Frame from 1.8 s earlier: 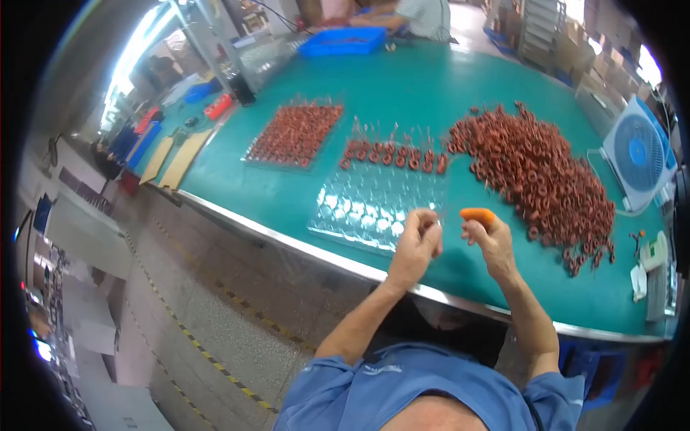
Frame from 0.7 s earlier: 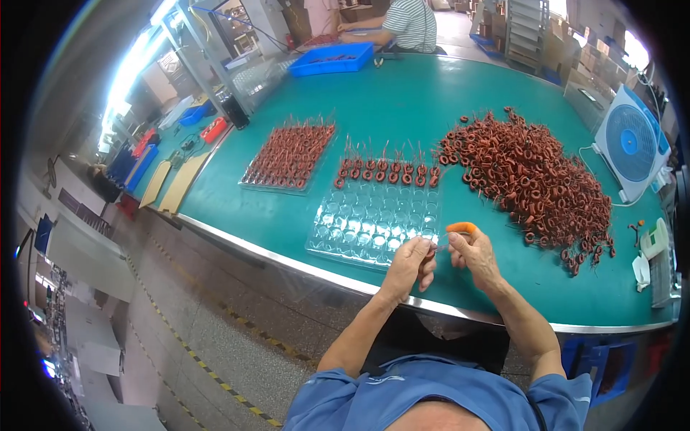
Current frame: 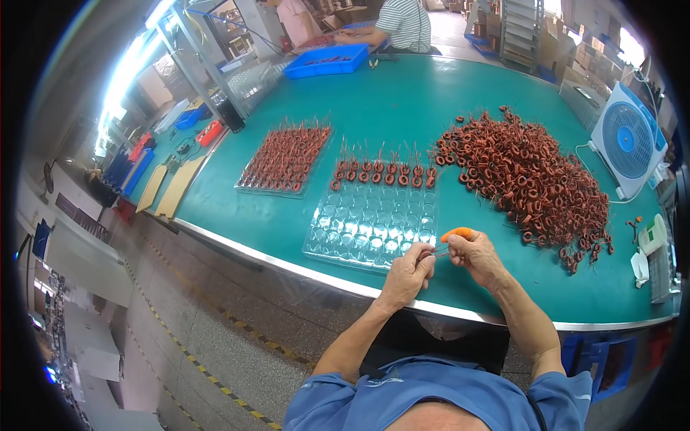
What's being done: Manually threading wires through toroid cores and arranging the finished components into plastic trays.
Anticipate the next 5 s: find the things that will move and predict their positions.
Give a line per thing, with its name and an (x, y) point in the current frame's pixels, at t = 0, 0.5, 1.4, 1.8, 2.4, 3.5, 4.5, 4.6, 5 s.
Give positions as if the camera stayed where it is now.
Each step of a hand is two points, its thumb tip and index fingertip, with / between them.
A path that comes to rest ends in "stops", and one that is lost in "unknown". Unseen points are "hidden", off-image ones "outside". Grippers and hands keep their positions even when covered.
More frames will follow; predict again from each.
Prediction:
copper-wound toroid coil: (425, 255) (437, 250) (438, 241) (443, 246) hidden (437, 252) (425, 246) (427, 248) (431, 252)
left hand: (434, 258)/(436, 251) (434, 248)/(442, 253) (443, 243)/(438, 231) (443, 260)/(443, 246) (432, 263)/(433, 259) (434, 246)/(446, 249) (433, 246)/(434, 243) (435, 248)/(435, 243) (440, 253)/(438, 248)
right hand: (450, 235)/(445, 241) (457, 234)/(446, 233) (454, 234)/(449, 247) (453, 234)/(449, 247) (447, 246)/(450, 256) (467, 228)/(447, 222) (456, 232)/(446, 240) (452, 235)/(445, 243) (443, 244)/(441, 248)

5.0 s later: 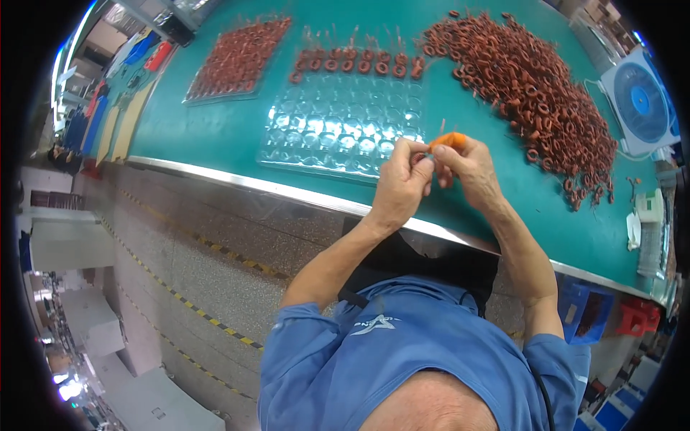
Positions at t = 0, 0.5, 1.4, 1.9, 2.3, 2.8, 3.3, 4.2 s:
copper-wound toroid coil: (420, 157) (374, 121) (309, 78) stops
copper-wound toroid coil: hidden hidden hidden hidden (499, 85) (465, 148) (456, 151) (440, 157)
left hand: (430, 158)/(428, 151) (374, 135)/(372, 126) (377, 130)/(376, 126) (380, 139)/(379, 134) (398, 114)/(396, 102) (468, 157)/(470, 147) (457, 146)/(457, 132) (452, 156)/(450, 156)
right hand: (435, 147)/(431, 151) (343, 49)/(347, 58) (506, 90)/(499, 73) (513, 93)/(512, 95) (508, 81)/(501, 70) (476, 135)/(468, 140) (478, 155)/(481, 146) (478, 150)/(470, 147)

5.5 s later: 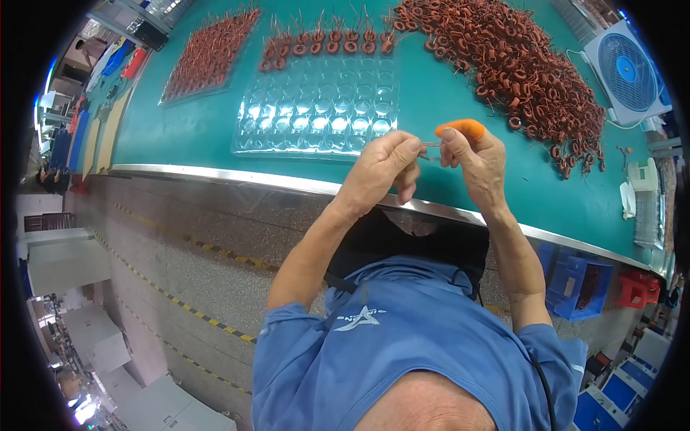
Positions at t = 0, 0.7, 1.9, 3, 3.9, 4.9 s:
copper-wound toroid coil: (411, 152) (417, 170) (418, 163) (405, 157) (387, 160) (307, 59)
left hand: (414, 142)/(421, 153) (426, 167)/(434, 168) (428, 178)/(424, 155) (405, 158)/(414, 156) (393, 161)/(400, 158) (345, 133)/(333, 111)
right hand: (446, 129)/(438, 132) (444, 145)/(436, 141) (446, 154)/(441, 164) (438, 135)/(416, 142) (439, 127)/(436, 115) (300, 43)/(304, 36)

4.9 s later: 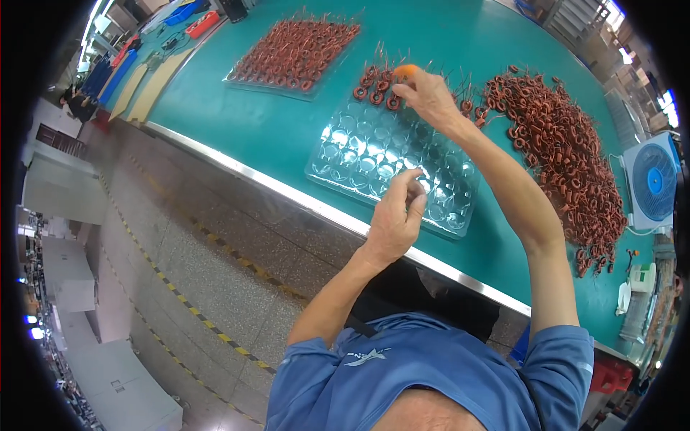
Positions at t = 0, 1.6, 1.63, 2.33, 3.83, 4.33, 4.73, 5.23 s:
copper-wound toroid coil: hidden (521, 206) (527, 211) hidden hidden (483, 212) (490, 230) (490, 233)
copper-wound toroid coil: hidden (532, 209) (531, 209) hidden hidden hidden (499, 198) (499, 198)
left hand: (422, 196)/(418, 172) (522, 199)/(520, 187) (523, 200)/(522, 190) (519, 221)/(522, 206) (506, 229)/(510, 218) (491, 221)/(492, 220) (498, 241)/(497, 238) (496, 236)/(497, 240)
right hand: (395, 84)/(398, 78) (541, 198)/(533, 190) (540, 198)/(532, 190) (539, 215)/(541, 208) (517, 217)/(498, 215) (519, 206)/(505, 202) (517, 208)/(510, 216) (524, 217)/(512, 214)

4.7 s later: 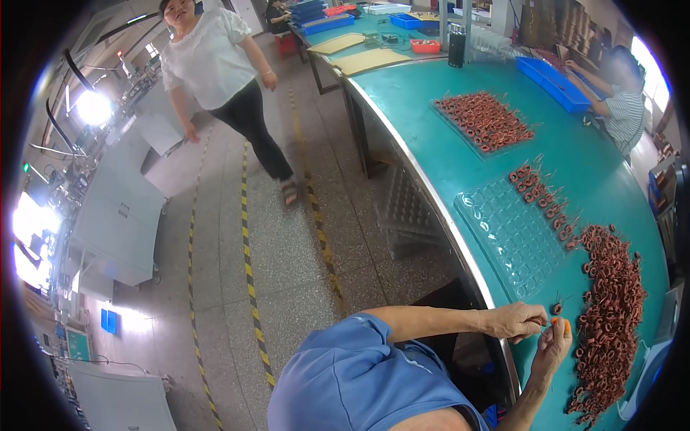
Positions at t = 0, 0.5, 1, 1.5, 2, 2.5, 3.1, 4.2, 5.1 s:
copper-wound toroid coil: (538, 320) (538, 320) (540, 328) (541, 337) (531, 331) (550, 337) (533, 330) (526, 327) (523, 322)
left hand: (542, 324)/(540, 326) (542, 321)/(540, 327) (543, 322)/(550, 319) (538, 342)/(547, 334) (518, 331)/(534, 335) (549, 337)/(553, 331) (537, 328)/(541, 327) (527, 335)/(534, 326) (522, 329)/(529, 319)
right hand: (563, 318)/(555, 322) (564, 323)/(558, 318) (567, 324)/(557, 319) (557, 343)/(545, 344) (542, 343)/(528, 342) (556, 351)/(549, 349) (543, 341)/(543, 336) (544, 346)/(551, 341) (554, 362)/(552, 351)

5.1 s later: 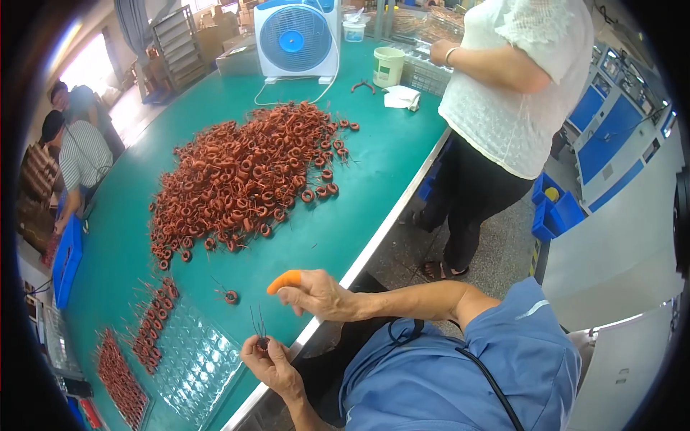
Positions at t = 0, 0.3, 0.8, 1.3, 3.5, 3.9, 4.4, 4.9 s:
copper-wound toroid coil: (262, 344) (276, 339) (274, 335) (276, 324) (263, 321) stops
left hand: (270, 341)/(256, 335) (287, 334)/(276, 328) (283, 333)/(273, 325) (284, 320)/(275, 314) (267, 317)/(256, 312) (270, 318)/(263, 313) (272, 317)/(267, 312) (274, 315)/(270, 311)
right hand: (282, 291)/(274, 291) (370, 214)/(362, 211) (446, 180)/(441, 174) (469, 180)/(467, 176) (313, 353)/(284, 341) (355, 261)/(344, 248) (321, 280)/(311, 274) (325, 282)/(316, 273)

